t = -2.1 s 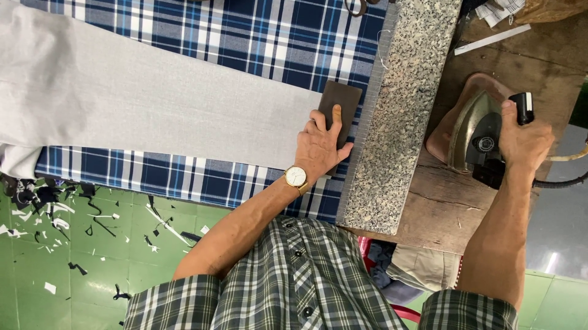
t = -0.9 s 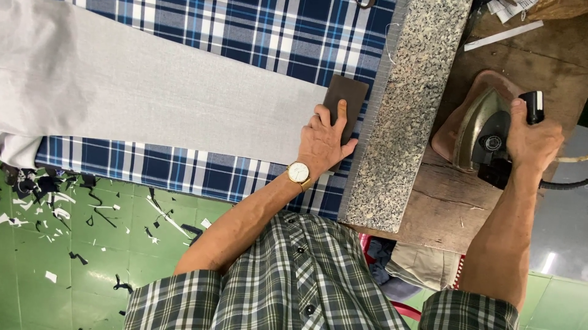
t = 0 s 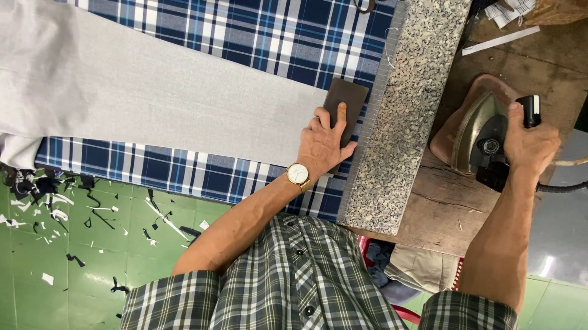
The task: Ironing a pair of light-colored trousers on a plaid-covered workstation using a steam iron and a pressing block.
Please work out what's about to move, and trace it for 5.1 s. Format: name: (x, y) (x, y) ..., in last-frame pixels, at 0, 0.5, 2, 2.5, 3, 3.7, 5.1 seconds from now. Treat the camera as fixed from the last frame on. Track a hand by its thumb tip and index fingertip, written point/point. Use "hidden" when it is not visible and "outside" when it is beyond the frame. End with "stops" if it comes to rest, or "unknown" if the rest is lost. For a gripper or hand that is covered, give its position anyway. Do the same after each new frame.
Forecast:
steam iron: (492, 142) (491, 143) hidden (479, 161) (189, 150) (81, 131) (72, 54)
dark brown rectangular pressing block: (341, 120) (341, 121) (291, 122) (96, 116) (60, 115) outside (166, 143)
left hand: (358, 143)/(342, 104) (358, 143)/(342, 104) (301, 145)/(295, 106) (119, 122)/(84, 104) (83, 129)/(48, 111) outside (154, 153)/(151, 135)

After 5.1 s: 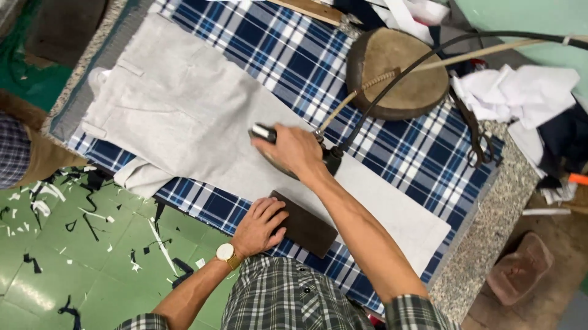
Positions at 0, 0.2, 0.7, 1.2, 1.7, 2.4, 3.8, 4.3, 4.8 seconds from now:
steam iron: (294, 152) (287, 124) (377, 191) (447, 252) (380, 208) (422, 229) (284, 171) (390, 239) (393, 241)
dark brown rectangular pressing block: (302, 224) (301, 224) (305, 228) (301, 225) (301, 225) (301, 224) (299, 227) (301, 211) (277, 163)
left hand: (288, 229)/(289, 212) (288, 229)/(289, 212) (291, 230)/(289, 215) (287, 225)/(288, 214) (288, 224)/(289, 214) (287, 224)/(291, 214) (290, 241)/(300, 219) (294, 232)/(301, 209) (274, 196)/(277, 170)
right hand: (254, 145)/(276, 142) (249, 102)/(270, 109) (351, 163)/(369, 178) (453, 223)/(455, 250) (348, 192)/(358, 194) (401, 211)/(407, 220) (243, 166)/(271, 171) (367, 225)/(385, 241) (371, 228)/(387, 239)

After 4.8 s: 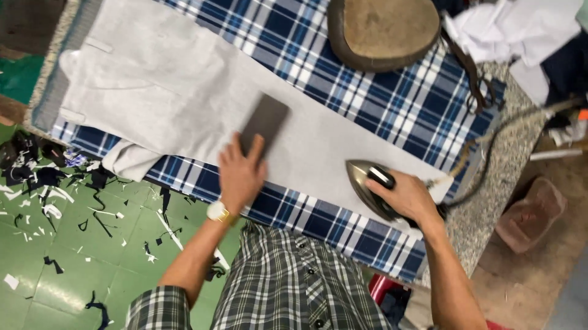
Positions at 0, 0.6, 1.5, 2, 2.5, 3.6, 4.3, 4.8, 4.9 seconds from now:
steam iron: (386, 192) (298, 172) (466, 257) (517, 281) (556, 234) (530, 235) (342, 165) (247, 58) (246, 57)
dark brown rectangular pressing block: (261, 129) (246, 108) (292, 139) (424, 195) (439, 196) (250, 159) (239, 173) stops
left hand: (263, 163)/(262, 136) (255, 135)/(246, 114) (307, 171)/(292, 143) (424, 226)/(428, 195) (437, 226)/(446, 197) (254, 186)/(255, 157) (222, 189)/(248, 167) (221, 184)/(244, 166) (222, 182)/(243, 166)
right hand: (361, 181)/(380, 192) (253, 179)/(274, 180) (441, 246)/(440, 240) (501, 266)/(503, 275) (567, 208)/(562, 232) (549, 215)/(547, 242) (307, 159)/(329, 156) (206, 38)/(238, 51) (206, 37)/(238, 50)

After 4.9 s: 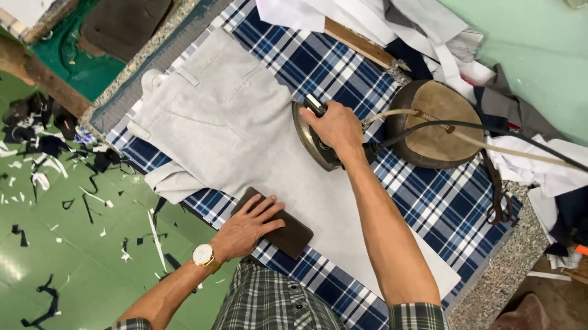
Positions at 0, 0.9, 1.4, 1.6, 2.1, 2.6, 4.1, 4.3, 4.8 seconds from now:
steam iron: (327, 136) (332, 137) (334, 135) (335, 134) (335, 135) (333, 137) (431, 252) (420, 242) (406, 224)
dark brown rectangular pressing block: (273, 223) (273, 222) (274, 221) (274, 221) (274, 221) (276, 221) (329, 142) stops
left hand: (258, 230)/(285, 222) (292, 234)/(292, 213) (333, 153)/(327, 138) (329, 155)/(325, 140) (332, 152)/(329, 143) (296, 236)/(295, 207) (320, 144)/(342, 134) (318, 142)/(339, 131) (315, 149)/(345, 132)
right hand: (299, 110)/(321, 126) (306, 109)/(325, 125) (307, 108)/(327, 119) (306, 108)/(325, 120) (306, 110)/(325, 121) (306, 110)/(328, 124) (410, 225)/(425, 249) (394, 217)/(401, 228) (384, 204)/(391, 217)

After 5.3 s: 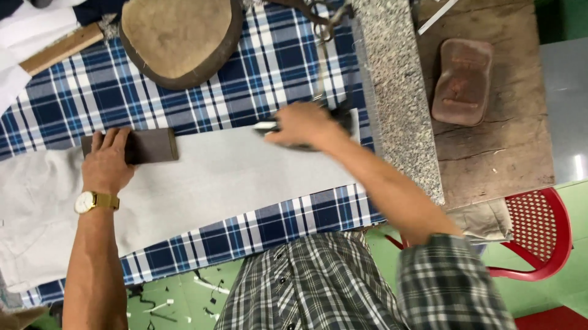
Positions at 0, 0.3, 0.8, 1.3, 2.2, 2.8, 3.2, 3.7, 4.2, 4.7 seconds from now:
steam iron: (306, 128) (354, 117) (350, 117) (326, 128) (204, 201) (333, 178) (335, 178) (246, 187) (218, 171) (327, 138)
dark brown rectangular pressing block: (130, 148) (143, 147) (254, 129) (142, 142) (137, 143) (147, 145) (244, 200) (174, 225) (177, 223) (169, 223)
left hand: (135, 165)/(128, 128) (150, 164)/(144, 128) (250, 146)/(254, 112) (153, 157)/(145, 123) (147, 157)/(139, 123) (158, 165)/(148, 130) (248, 218)/(249, 182) (178, 244)/(173, 208) (181, 241)/(174, 205) (174, 244)/(169, 207)
right hand: (260, 138)/(287, 140) (316, 122)/(343, 122) (317, 121)/(340, 120) (296, 141)/(322, 134) (174, 238)/(192, 220) (308, 196)/(328, 195) (311, 196)/(334, 195) (202, 214)/(224, 199) (171, 188)/(195, 186) (296, 129)/(319, 131)

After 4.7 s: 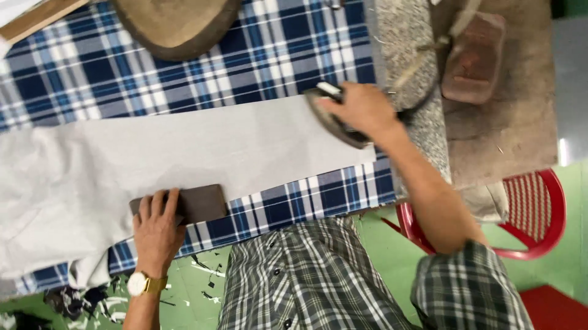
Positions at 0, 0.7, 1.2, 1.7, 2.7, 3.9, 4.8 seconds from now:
steam iron: (349, 115) (200, 157) (114, 149) (106, 134) (267, 124) (223, 156) (298, 142)
dark brown rectangular pressing block: (178, 207) (175, 212) (172, 215) (174, 217) (152, 122) (143, 114) (143, 114)
left hand: (182, 229)/(176, 190) (175, 223)/(174, 193) (174, 226)/(172, 199) (178, 226)/(173, 199) (154, 144)/(147, 102) (300, 204)/(295, 189) (402, 172)/(383, 137)
right hand: (317, 104)/(340, 108) (157, 198)/(180, 176) (56, 158)/(90, 145) (43, 137)/(84, 126) (233, 127)/(264, 128) (177, 199)/(194, 184) (265, 173)/(271, 162)

